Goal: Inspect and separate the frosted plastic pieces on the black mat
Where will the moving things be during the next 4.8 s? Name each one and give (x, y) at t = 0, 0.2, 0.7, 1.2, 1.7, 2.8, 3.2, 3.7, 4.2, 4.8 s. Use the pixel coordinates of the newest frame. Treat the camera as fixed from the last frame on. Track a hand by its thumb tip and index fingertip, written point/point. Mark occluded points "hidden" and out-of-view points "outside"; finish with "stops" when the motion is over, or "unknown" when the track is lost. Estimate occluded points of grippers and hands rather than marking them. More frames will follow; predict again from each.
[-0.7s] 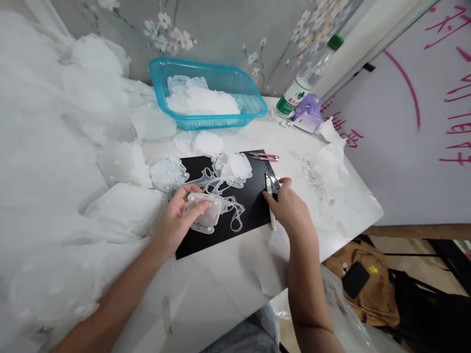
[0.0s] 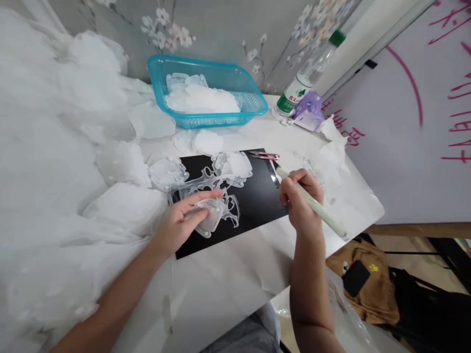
sheet of linked frosted plastic pieces: (208, 214) (208, 211) (210, 212) (208, 215) (207, 217) (206, 212) (209, 202) (228, 233) (247, 248) (241, 213)
white craft knife: (309, 201) (303, 208) (294, 206) (273, 201) (240, 225) (303, 206) (237, 231) (246, 212) (316, 246) (316, 216)
left hand: (212, 207)/(218, 195) (212, 205)/(215, 188) (219, 210)/(218, 194) (220, 211)/(219, 191) (218, 214)/(221, 193) (212, 208)/(204, 189) (211, 202)/(200, 184) (241, 256)/(244, 252) (259, 282)/(266, 271) (199, 223)/(203, 224)
right hand: (281, 182)/(289, 190) (291, 186)/(277, 177) (242, 202)/(233, 198) (230, 206)/(221, 207) (219, 214)/(218, 218) (260, 188)/(248, 191) (226, 200)/(241, 206) (224, 201)/(241, 194) (269, 220)/(289, 225) (310, 203)/(322, 214)

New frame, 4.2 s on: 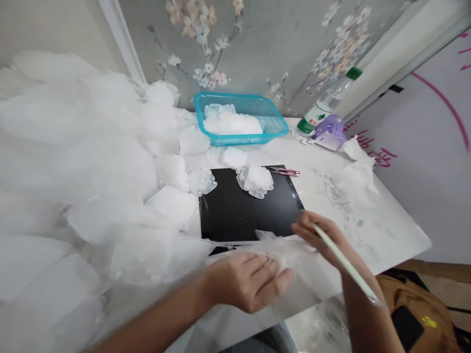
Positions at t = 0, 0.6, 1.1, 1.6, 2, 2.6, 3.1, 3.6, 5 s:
sheet of linked frosted plastic pieces: (269, 251) (262, 220) (262, 242) (252, 263) (257, 263) (258, 256) (222, 242) (264, 238) hidden
white craft knife: (340, 259) (343, 233) (289, 245) (321, 257) (251, 188) (282, 198) (260, 248) (305, 236) hidden
thick stack of frosted plastic pieces: (255, 180) (255, 180) (255, 180) (255, 180) (245, 166) (259, 162) stops
thin stack of frosted plastic pieces: (201, 181) (201, 181) (201, 181) (201, 181) (201, 181) (201, 181) (214, 156) (202, 178) (202, 178)
left hand: (281, 282)/(288, 273) (226, 223)/(229, 225) (246, 227)/(250, 234) (228, 266)/(229, 255) (248, 237)/(233, 245) (230, 249)/(237, 231) (240, 155)/(252, 153) (258, 225)/(259, 205) unknown
right hand: (291, 228)/(311, 235) (334, 219)/(348, 231) (271, 235)/(289, 231) (290, 236)/(311, 231) (253, 177)/(248, 162) (271, 193)/(273, 182) (255, 263)/(257, 246) (303, 219)/(316, 216) unknown

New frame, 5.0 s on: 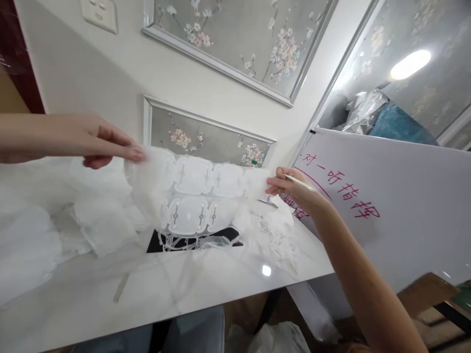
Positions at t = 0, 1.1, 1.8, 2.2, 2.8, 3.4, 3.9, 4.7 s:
sheet of linked frosted plastic pieces: (202, 194) (197, 249) (194, 236) stops
white craft knife: (300, 183) (250, 216) (215, 223) (217, 224) (224, 218) (224, 219) (223, 218) (237, 223)
left hand: (137, 142)/(131, 149) (183, 256)/(191, 238) (185, 243)/(193, 222) (185, 246)/(194, 222) (186, 244)/(197, 233) (184, 245)/(199, 239) (185, 242)/(200, 235) (200, 246)/(212, 235)
right hand: (266, 180)/(284, 181) (239, 204)/(232, 208) (197, 229)/(197, 231) (198, 228)/(196, 231) (206, 227)/(207, 230) (205, 228)/(205, 231) (206, 227)/(207, 230) (220, 231)/(221, 233)

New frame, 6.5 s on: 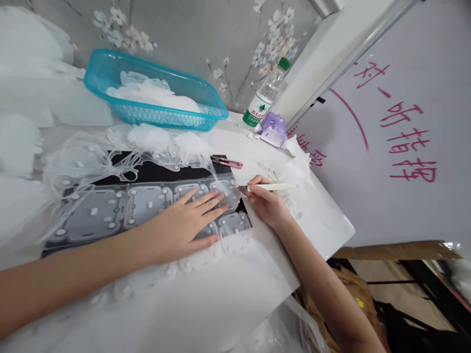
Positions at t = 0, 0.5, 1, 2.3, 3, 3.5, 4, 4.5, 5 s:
sheet of linked frosted plastic pieces: (158, 235) (158, 235) (158, 235) (158, 235) (158, 235) (155, 240) (152, 243) (124, 250) (124, 250)
white craft knife: (269, 186) (271, 209) (290, 183) (250, 195) (259, 195) (253, 227) (229, 231) (153, 236) (151, 240)
left hand: (219, 238)/(228, 209) (214, 236)/(226, 209) (212, 232)/(217, 202) (210, 233)/(216, 213) (205, 246)/(214, 212) (67, 342)/(108, 264) (74, 324)/(109, 264) (71, 352)/(112, 263) (70, 352)/(114, 265)
right hand: (248, 187)/(249, 188) (241, 192)/(259, 190) (257, 165)/(268, 177) (231, 204)/(234, 214) (245, 197)/(246, 206) (210, 199)/(199, 193) (205, 205)/(205, 201) (90, 265)/(73, 268) (88, 266)/(70, 269)

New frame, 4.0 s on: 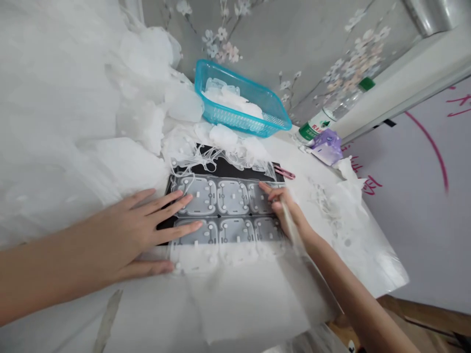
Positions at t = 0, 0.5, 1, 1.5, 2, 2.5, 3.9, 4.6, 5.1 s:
sheet of linked frosted plastic pieces: (224, 221) (220, 219) (220, 219) (220, 219) (224, 215) (227, 206) (234, 196) stops
white craft knife: (292, 229) (261, 215) (250, 217) (265, 203) (295, 183) (277, 197) (262, 235) (266, 221) (302, 233)
left hand: (180, 262)/(202, 226) (176, 280)/(202, 226) (176, 280)/(202, 229) (176, 280)/(202, 227) (176, 291)/(207, 246) (153, 311)/(192, 258) (172, 281)/(200, 248) (176, 286)/(202, 245) (198, 278)/(223, 238)
right hand: (273, 201)/(268, 198) (208, 223)/(196, 221) (200, 223)/(187, 221) (221, 214)/(213, 220) (270, 174)/(264, 178) (239, 188)/(239, 182) (216, 239)/(214, 246) (222, 231)/(224, 238) (257, 239)/(260, 244)

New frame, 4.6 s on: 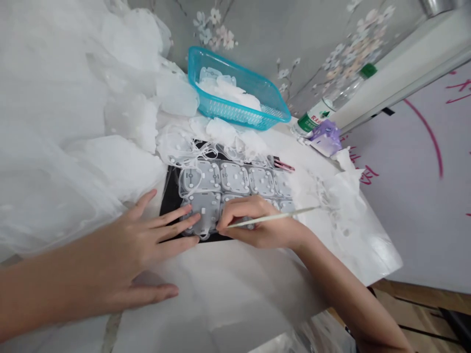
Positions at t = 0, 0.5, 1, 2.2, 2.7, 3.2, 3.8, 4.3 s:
white craft knife: (269, 218) (304, 227) (303, 230) (328, 237) (335, 243) (342, 238) (363, 218) (355, 231)
left hand: (180, 287)/(204, 244) (202, 277)/(225, 236) (230, 288)/(240, 235) (251, 260)/(264, 233) (258, 265)/(269, 235) (257, 262)/(264, 227) (271, 259)/(262, 224) (284, 251)/(287, 226)
right hand: (224, 230)/(227, 237) (260, 235)/(262, 240) (256, 233)/(253, 239) (283, 234)/(283, 237) (285, 235)/(282, 239) (294, 229)/(290, 236) (314, 222)/(316, 225) (309, 228)/(309, 231)

